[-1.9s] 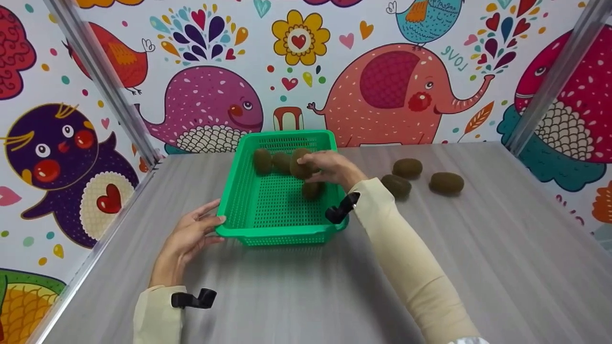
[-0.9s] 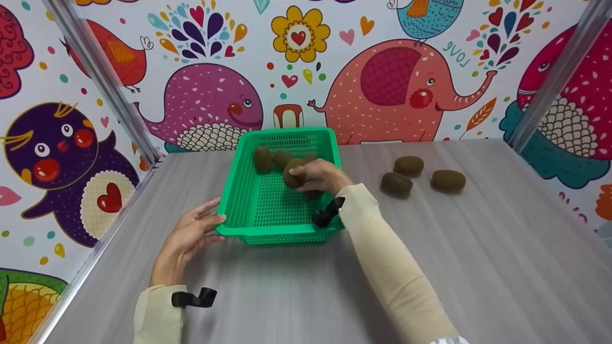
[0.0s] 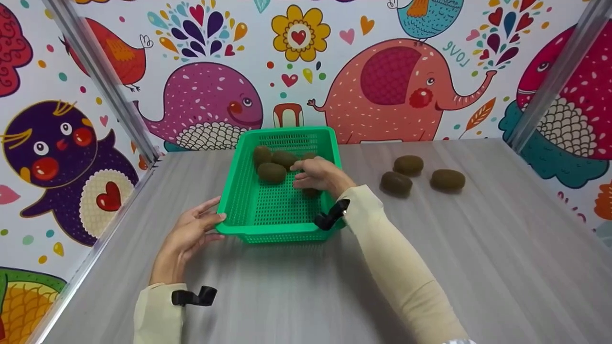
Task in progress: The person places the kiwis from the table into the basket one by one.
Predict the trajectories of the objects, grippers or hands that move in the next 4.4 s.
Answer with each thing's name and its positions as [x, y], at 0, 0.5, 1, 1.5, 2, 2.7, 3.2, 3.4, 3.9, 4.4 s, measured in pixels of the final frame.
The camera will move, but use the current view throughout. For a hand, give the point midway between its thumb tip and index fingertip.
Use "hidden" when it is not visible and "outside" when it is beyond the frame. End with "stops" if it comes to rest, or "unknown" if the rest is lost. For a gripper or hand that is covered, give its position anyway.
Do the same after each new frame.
right hand: [298, 169] [300, 161] [317, 164] [334, 168] [366, 156] [388, 154] [399, 162] [402, 165] [406, 172] [402, 179]

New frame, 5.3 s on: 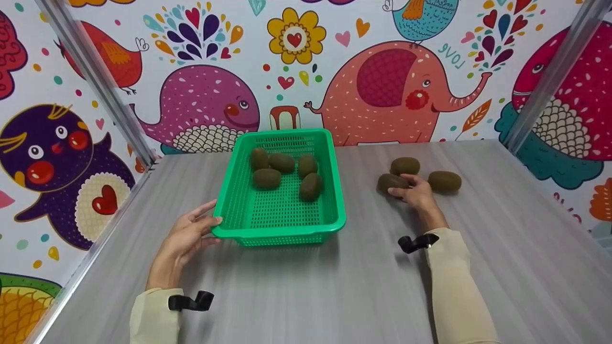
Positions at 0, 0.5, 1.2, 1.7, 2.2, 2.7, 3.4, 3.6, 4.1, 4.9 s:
brown kiwi: [392, 184] [392, 184] [392, 167] [389, 160] [382, 160] [376, 156] [360, 142] [354, 139] [338, 128] [312, 139]
right hand: [395, 187] [396, 184] [396, 165] [396, 156] [388, 152] [378, 150] [364, 140] [358, 135] [341, 124] [313, 135]

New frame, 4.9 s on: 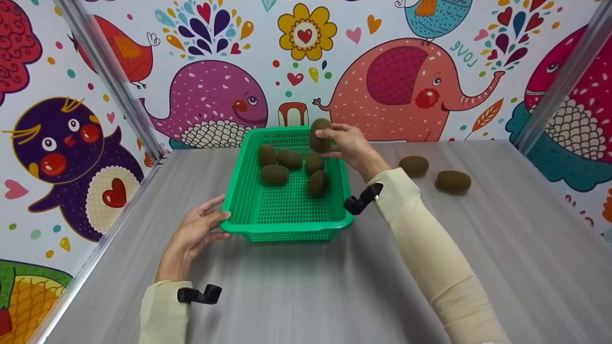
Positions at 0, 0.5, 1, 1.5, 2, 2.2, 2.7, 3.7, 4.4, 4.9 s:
brown kiwi: [321, 136] [310, 152] [305, 161] [306, 167] [297, 179] stops
right hand: [322, 132] [310, 149] [305, 160] [308, 164] [306, 163] [306, 158] [320, 146] [359, 152] [394, 162] [427, 162]

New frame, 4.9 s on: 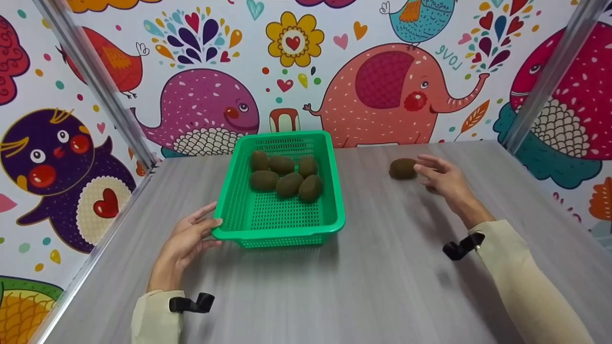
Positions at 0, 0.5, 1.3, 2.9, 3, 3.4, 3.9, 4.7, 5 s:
brown kiwi: [442, 182] [442, 182] [442, 182] [445, 183] [447, 183] [454, 179] [451, 170] [442, 161] [436, 157]
right hand: [416, 164] [437, 163] [455, 171] [451, 182] [452, 181] [459, 176] [458, 168] [450, 157] [444, 151]

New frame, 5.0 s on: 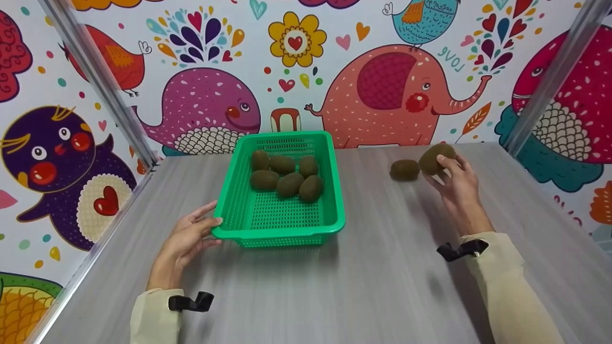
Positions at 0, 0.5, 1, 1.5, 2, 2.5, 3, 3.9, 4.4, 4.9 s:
brown kiwi: [437, 159] [427, 156] [411, 156] [392, 157] [373, 164] [351, 168] [334, 168] [312, 159] [302, 151] [291, 155]
right hand: [446, 153] [433, 149] [417, 147] [397, 150] [379, 157] [356, 163] [339, 163] [316, 152] [306, 144] [295, 149]

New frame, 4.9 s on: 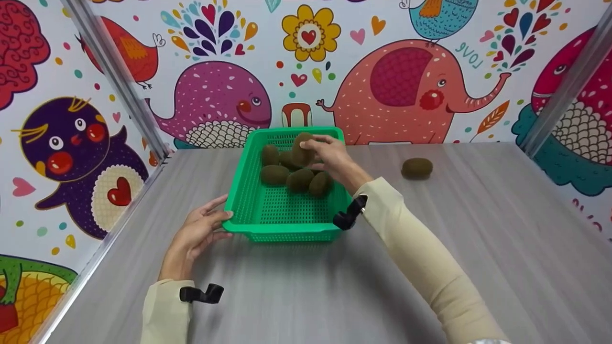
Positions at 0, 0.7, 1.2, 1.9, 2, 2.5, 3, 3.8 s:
brown kiwi: [304, 150] [293, 163] [288, 174] [281, 188] [294, 212] stops
right hand: [305, 144] [294, 157] [290, 170] [292, 175] [291, 175] [294, 172] [316, 162] [353, 159]

